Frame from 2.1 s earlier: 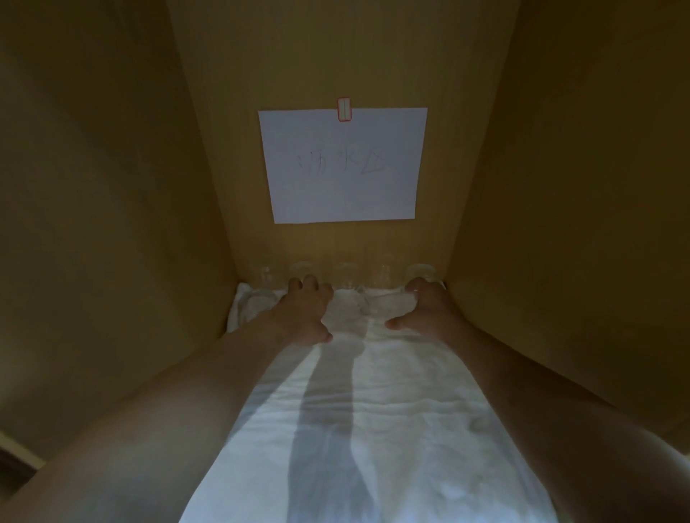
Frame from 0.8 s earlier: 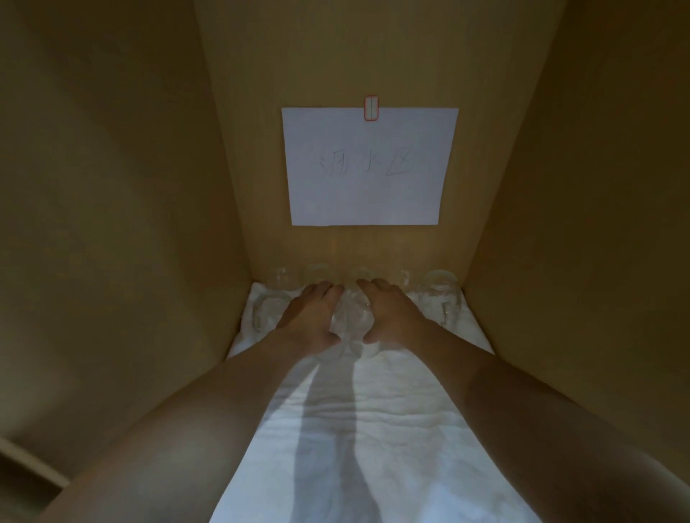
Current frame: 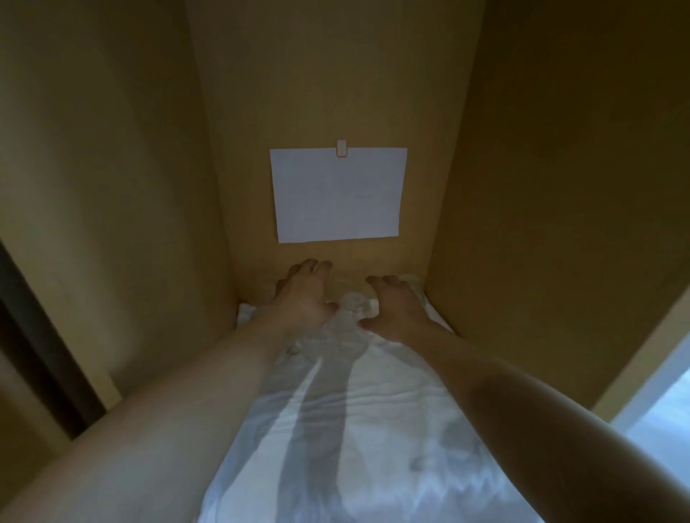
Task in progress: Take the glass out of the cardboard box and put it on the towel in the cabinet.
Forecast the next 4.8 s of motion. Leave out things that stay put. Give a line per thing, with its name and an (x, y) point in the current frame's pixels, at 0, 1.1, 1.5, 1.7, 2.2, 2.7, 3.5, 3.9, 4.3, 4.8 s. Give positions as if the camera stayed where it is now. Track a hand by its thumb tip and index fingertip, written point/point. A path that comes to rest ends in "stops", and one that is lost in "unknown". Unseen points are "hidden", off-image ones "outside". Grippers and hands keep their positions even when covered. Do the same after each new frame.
left hand: (337, 302)/(328, 261) outside/(332, 426) outside outside unknown
right hand: (357, 322)/(369, 276) outside/(402, 401) outside/(239, 522) outside outside outside outside/(34, 474) outside/(79, 473) outside/(136, 500) outside/(203, 514)

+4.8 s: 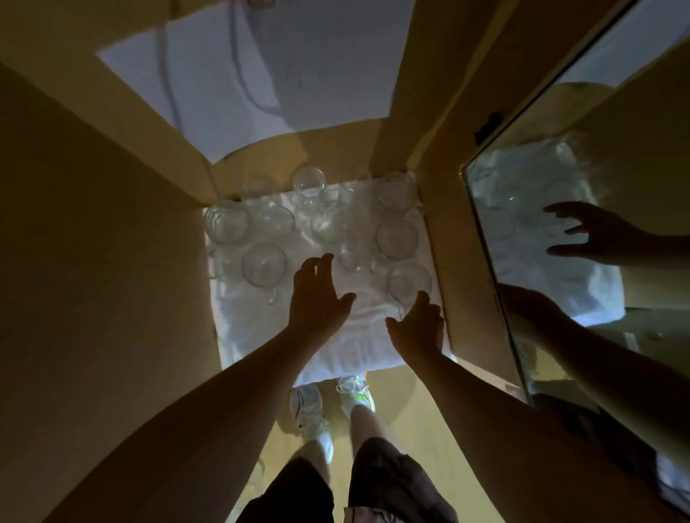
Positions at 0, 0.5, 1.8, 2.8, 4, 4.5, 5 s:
dimpled glass mug with red label: (409, 284) (409, 284) (389, 286) (538, 436) hidden hidden hidden
tall clear drinking glass: (356, 254) (356, 254) (337, 275) (307, 454) hidden hidden hidden
left hand: (353, 294)/(325, 253) (368, 287)/(336, 252) (358, 303)/(319, 273) unknown
right hand: (388, 317)/(422, 294) (387, 318)/(402, 317) (373, 316)/(388, 338) outside unknown

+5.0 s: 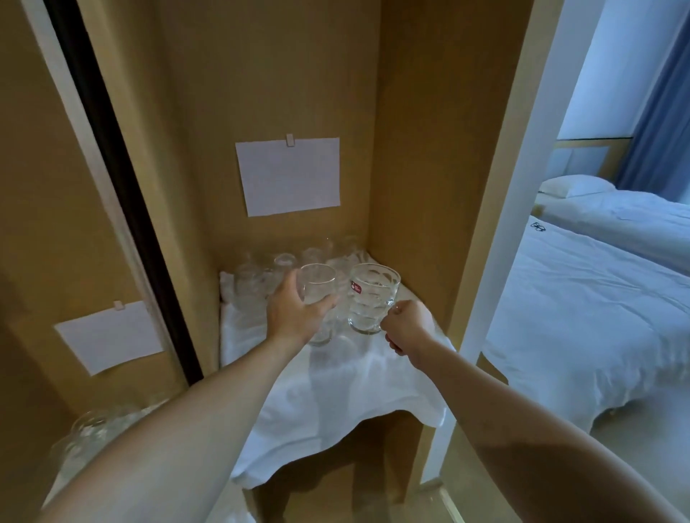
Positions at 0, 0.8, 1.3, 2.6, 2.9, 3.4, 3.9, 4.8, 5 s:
dimpled glass mug with red label: (372, 299) (393, 290) (369, 292) (356, 285) (353, 280) (360, 281) (348, 274) (343, 266) (343, 266)
tall clear drinking glass: (317, 303) (347, 299) (323, 288) (320, 286) stops
left hand: (339, 292)/(314, 274) (364, 287)/(331, 278) (340, 283)/(312, 274) (335, 280)/(310, 272) (334, 278)/(309, 272) (331, 276)/(309, 272) (330, 277)/(308, 272) (334, 272)/(310, 272) (336, 269)/(310, 269)
right hand: (396, 325)/(398, 323) (413, 302)/(410, 303) (383, 301)/(382, 300) (343, 288)/(358, 279) (361, 281)/(351, 261) (342, 276)/(351, 255) (341, 277)/(337, 253) (345, 267)/(350, 265) (348, 272)/(352, 276)

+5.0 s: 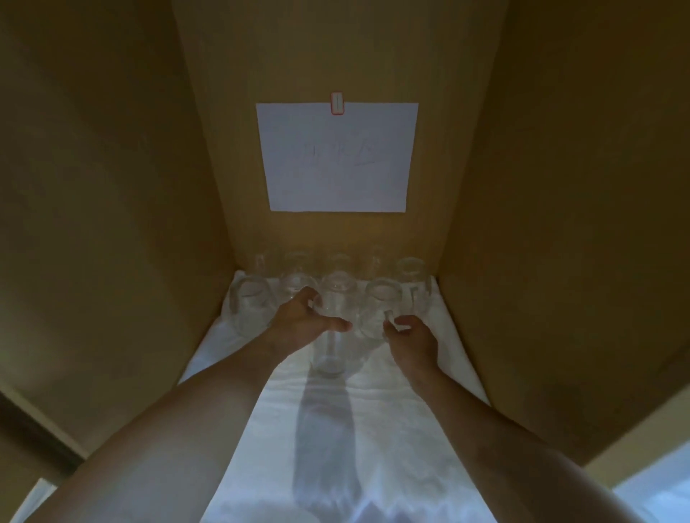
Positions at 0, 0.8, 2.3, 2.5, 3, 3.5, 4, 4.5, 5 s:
tall clear drinking glass: (332, 332) (397, 294) (420, 303) (418, 304) (422, 311) stops
left hand: (355, 323)/(323, 307) (378, 304)/(355, 271) (356, 329)/(349, 285) (358, 337)/(352, 291) (359, 378)/(358, 325) (354, 417)/(341, 348) outside/(212, 489) outside outside
right hand: (384, 320)/(392, 325) (412, 292)/(438, 276) (404, 326)/(417, 274) (401, 327)/(419, 277) (398, 378)/(418, 324) (394, 418)/(402, 351) outside/(303, 441) outside outside

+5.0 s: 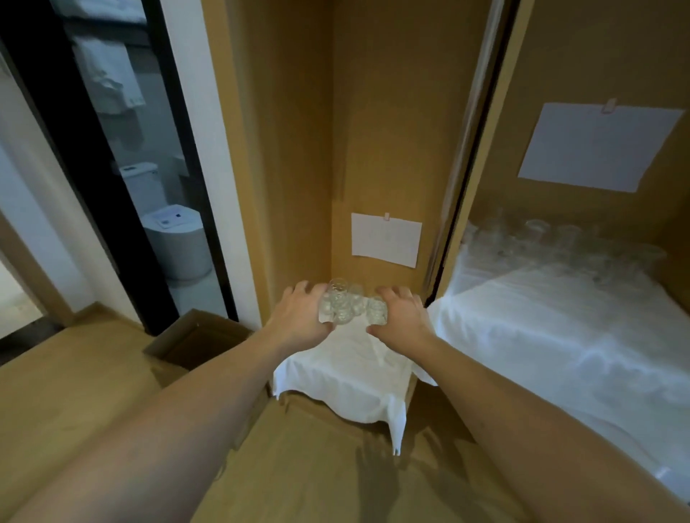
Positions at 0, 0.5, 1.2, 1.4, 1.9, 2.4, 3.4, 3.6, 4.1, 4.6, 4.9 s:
clear glass mug with handle: (342, 313) (342, 313) (342, 313) (342, 313) (342, 313) (342, 313) (342, 313) (342, 313) (340, 313) (326, 310) (327, 289)
slim clear drinking glass: hidden hidden hidden hidden hidden (355, 291) (355, 291) (355, 291) (357, 294) (360, 281) (361, 258)
left hand: (336, 322)/(325, 284) (320, 297)/(310, 272) (336, 284)/(333, 265) (338, 283)/(337, 266) (329, 286)/(332, 275) (335, 293)/(330, 284) (338, 313)/(325, 306) (338, 314)/(328, 313) (341, 316)/(337, 319) (330, 300)/(323, 303) (330, 275)/(324, 282)
right hand: (366, 327)/(377, 288) (340, 307)/(350, 278) (355, 298)/(365, 282) (355, 296)/(367, 283) (349, 295)/(367, 293) (350, 312)/(366, 313) (357, 301)/(371, 296) (348, 296)/(363, 287) (347, 296)/(363, 290) (350, 279)/(367, 279) (350, 258)/(364, 257)

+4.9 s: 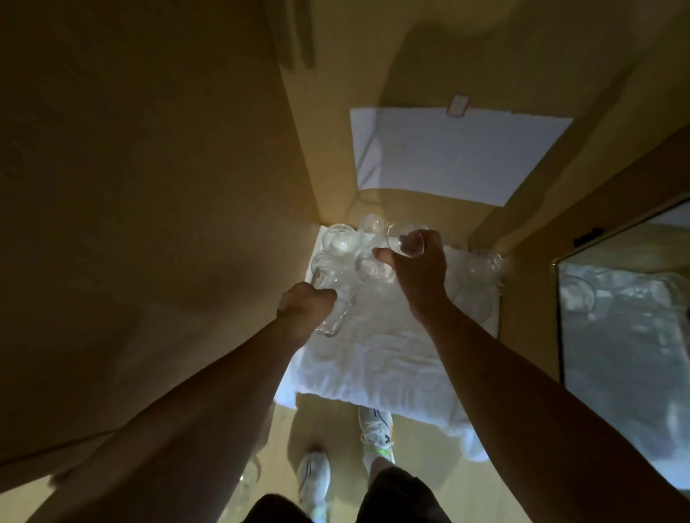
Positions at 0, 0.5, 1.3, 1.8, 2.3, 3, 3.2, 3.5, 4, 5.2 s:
clear glass mug with handle: (332, 303) (332, 278) outside hidden hidden hidden outside outside outside outside
slim clear drinking glass: (399, 248) (442, 298) hidden hidden hidden hidden hidden hidden outside outside
left hand: (334, 293)/(324, 305) (329, 280)/(315, 282) unknown
right hand: (374, 253)/(406, 240) (415, 250)/(480, 240) unknown

